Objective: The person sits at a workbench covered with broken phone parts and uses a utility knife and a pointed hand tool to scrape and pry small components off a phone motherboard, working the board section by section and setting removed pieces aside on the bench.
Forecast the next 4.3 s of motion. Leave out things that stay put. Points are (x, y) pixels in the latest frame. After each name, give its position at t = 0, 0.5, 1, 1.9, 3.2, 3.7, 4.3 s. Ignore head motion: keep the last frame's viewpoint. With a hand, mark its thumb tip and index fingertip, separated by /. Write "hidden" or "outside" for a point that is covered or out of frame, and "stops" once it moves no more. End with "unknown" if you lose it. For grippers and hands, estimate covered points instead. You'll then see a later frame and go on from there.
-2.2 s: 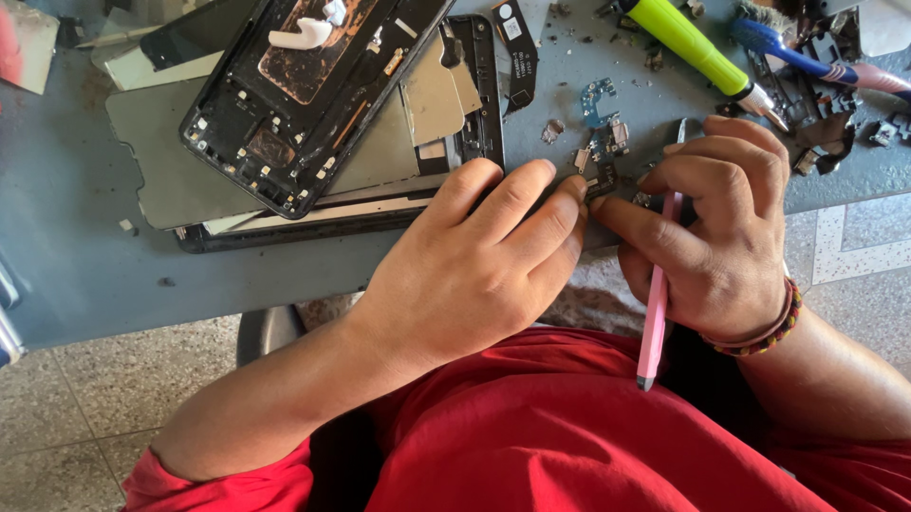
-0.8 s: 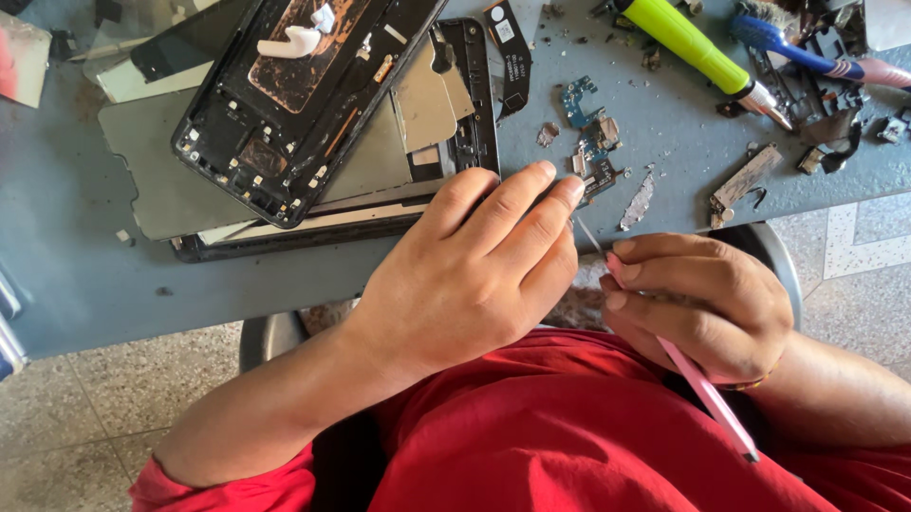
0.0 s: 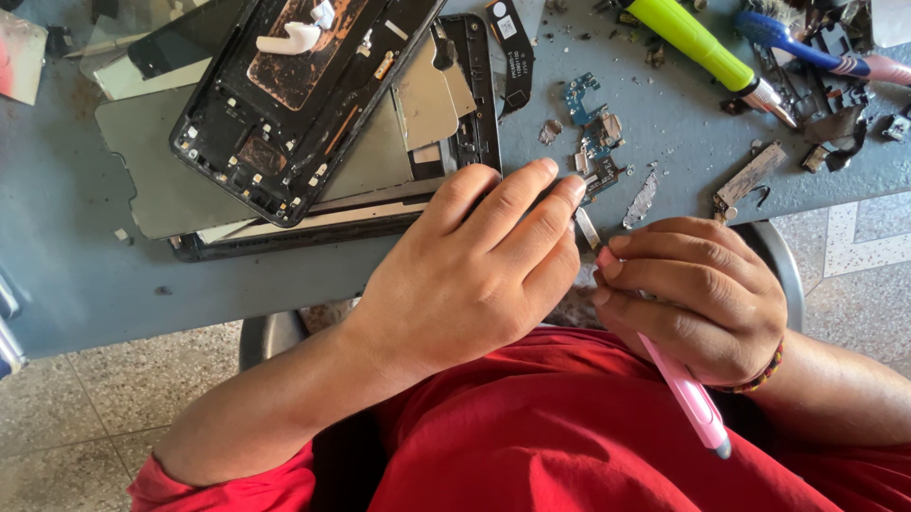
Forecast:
pink utility knife: (666, 356) (665, 373) (670, 376) (673, 338) (714, 318) (752, 308) (791, 325)
small blue-green phone circuit board: (591, 141) (591, 147) (595, 148) (584, 140) (613, 125) (600, 122) (626, 136)
left hand: (557, 244)/(552, 226) (557, 257)/(551, 238) (562, 259)/(556, 240) (553, 242)/(538, 231) (577, 242)/(574, 224) (574, 244)/(582, 204) (638, 300)/(610, 183)
right hand: (590, 294)/(604, 291) (588, 301)/(610, 303) (591, 306)/(609, 305) (605, 268)/(623, 275) (637, 233)/(663, 248) (648, 225)/(683, 226) (684, 246)/(724, 237)

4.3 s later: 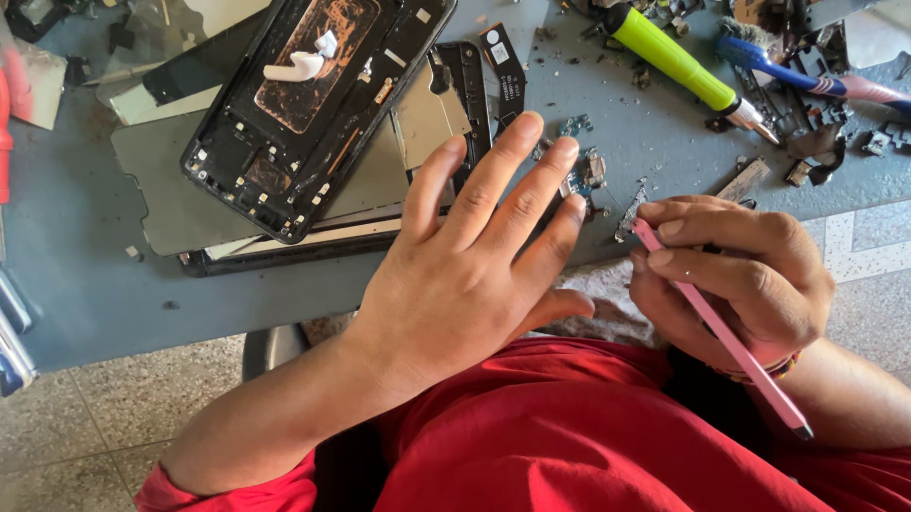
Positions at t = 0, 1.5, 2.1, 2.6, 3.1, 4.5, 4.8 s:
pink utility knife: (716, 324) (700, 295) (776, 298) (760, 292) (714, 316) (785, 290) (790, 277)
small blue-green phone circuit board: (578, 168) (575, 165) (592, 166) (592, 166) (596, 168) stops
left hand: (593, 305)/(566, 207) (574, 246)/(564, 201) (591, 265)/(580, 199) (592, 265)/(584, 196) (603, 267)/(586, 201) (598, 249)/(591, 208) (587, 246)/(584, 211)
right hand: (634, 258)/(659, 251) (626, 224)/(644, 228) (668, 257)/(709, 231) (652, 234)/(689, 224) (633, 250)/(653, 252) (668, 222)/(705, 220) (671, 215)/(705, 215)

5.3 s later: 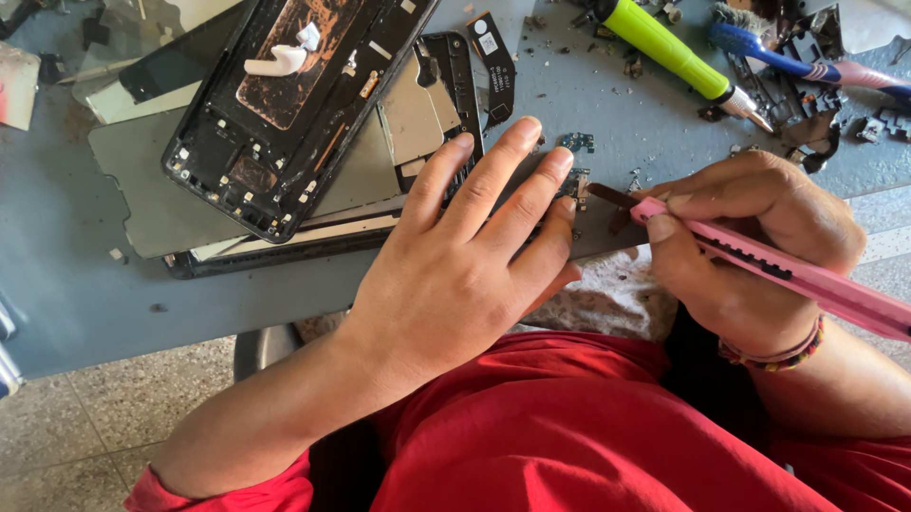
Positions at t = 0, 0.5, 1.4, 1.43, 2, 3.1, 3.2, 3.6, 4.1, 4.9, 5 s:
pink utility knife: (772, 266) (773, 286) (759, 310) (754, 314) (736, 343) (786, 300) (791, 295) (801, 291) (786, 292) (801, 308) (800, 309)
small blue-green phone circuit board: (568, 169) (570, 185) (564, 200) (561, 202) (562, 195) (585, 188) (590, 184) (590, 185) (580, 189) (590, 197) (592, 198)
left hand: (558, 252)/(552, 211) (567, 276)/(556, 223) (561, 288)/(551, 235) (559, 291)/(548, 236) (564, 291)/(551, 228) (587, 281)/(579, 217) (589, 272)/(584, 215) (592, 277)/(583, 213) (581, 278)/(570, 217) (590, 292)/(580, 227) (593, 288)/(584, 227)
right hand: (653, 213)/(690, 208) (650, 225)/(683, 225) (642, 247)/(678, 251) (638, 252)/(672, 255) (627, 277)/(643, 270) (670, 244)/(715, 236) (668, 237)/(716, 233) (675, 235)/(723, 233) (662, 236)/(715, 238) (673, 249)/(724, 253) (675, 249)/(723, 252)

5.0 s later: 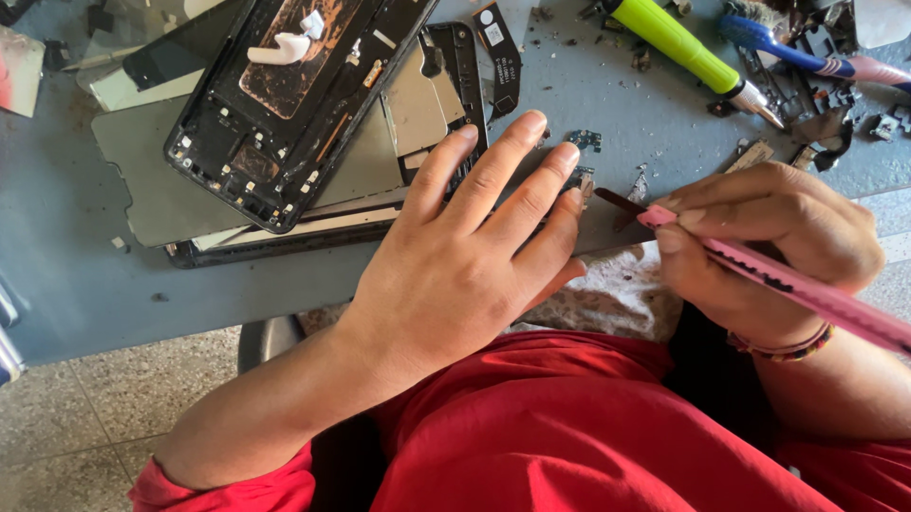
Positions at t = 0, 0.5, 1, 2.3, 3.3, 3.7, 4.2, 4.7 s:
pink utility knife: (774, 276) (760, 288) (743, 313) (741, 258) outside outside outside outside
small blue-green phone circuit board: (575, 168) (569, 182) (557, 198) (599, 213) (802, 96) (804, 98) (790, 115) (783, 124)
left hand: (576, 257)/(567, 197) (556, 253)/(556, 213) (572, 299)/(568, 204) (560, 269)/(595, 221) (746, 180)/(807, 123) (746, 183)/(812, 125) (735, 198)/(797, 140) (726, 210)/(785, 148)
right hand: (657, 221)/(701, 222) (654, 242)/(694, 228) (660, 249)/(667, 235) (659, 221)/(729, 195) (858, 184)/outside (864, 183)/outside (852, 204)/outside (837, 223)/(902, 210)

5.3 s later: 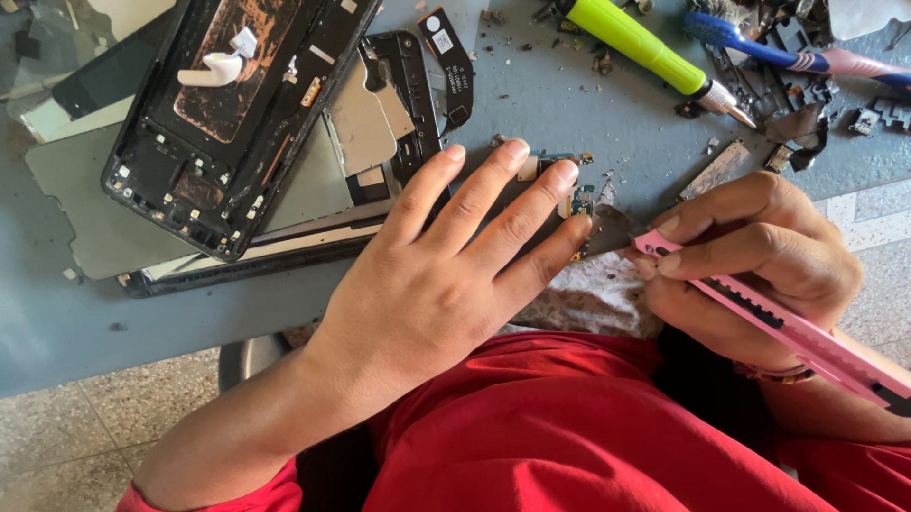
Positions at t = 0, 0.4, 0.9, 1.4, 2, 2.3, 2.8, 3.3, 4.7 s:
pink utility knife: (772, 314) (766, 325) (767, 336) (777, 331) (769, 332) (759, 332) (749, 334) (747, 344) (758, 366)
small blue-green phone circuit board: (571, 193) (570, 196) (574, 201) (576, 201) (569, 204) (563, 208) (555, 213) (550, 223) (554, 242)
left hand: (530, 269)/(576, 215) (529, 271)/(574, 218) (540, 277)/(576, 224) (536, 278)/(575, 225) (532, 279)/(570, 225) (527, 282)/(563, 228) (516, 287)/(556, 236) (512, 293)/(552, 243) (516, 313)/(556, 261)
right hand: (643, 277)/(673, 265) (637, 284)/(669, 280) (639, 279)/(676, 273) (631, 273)/(680, 274) (630, 273)/(672, 275) (625, 276)/(667, 277) (616, 280)/(658, 279) (614, 290)/(652, 294) (612, 301)/(659, 313)

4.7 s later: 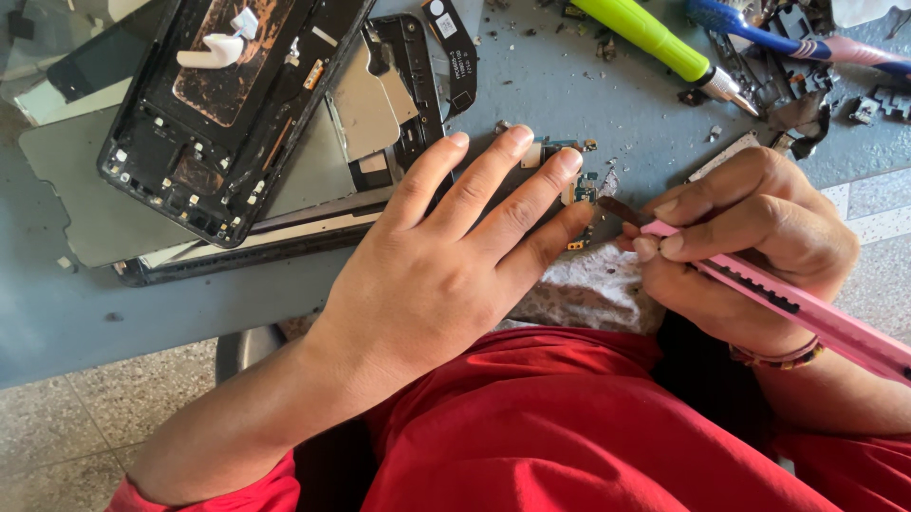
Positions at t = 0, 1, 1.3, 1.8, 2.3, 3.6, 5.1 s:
pink utility knife: (774, 293) (815, 305) (809, 301) (828, 317) (817, 319) (840, 321) (831, 349)
small blue-green phone circuit board: (574, 181) (594, 184) (593, 182) (594, 191) (593, 189) (607, 190) (592, 212)
left hand: (536, 252)/(575, 201) (554, 263)/(601, 208) (552, 259)/(594, 210) (547, 271)/(596, 213) (548, 266)/(600, 210) (563, 273)/(609, 220) (540, 298)/(593, 239)
right hand: (628, 244)/(676, 248) (654, 256)/(700, 260) (647, 256)/(691, 259) (655, 263)/(713, 270) (652, 257)/(704, 263) (667, 261)/(718, 267) (652, 276)/(710, 290)

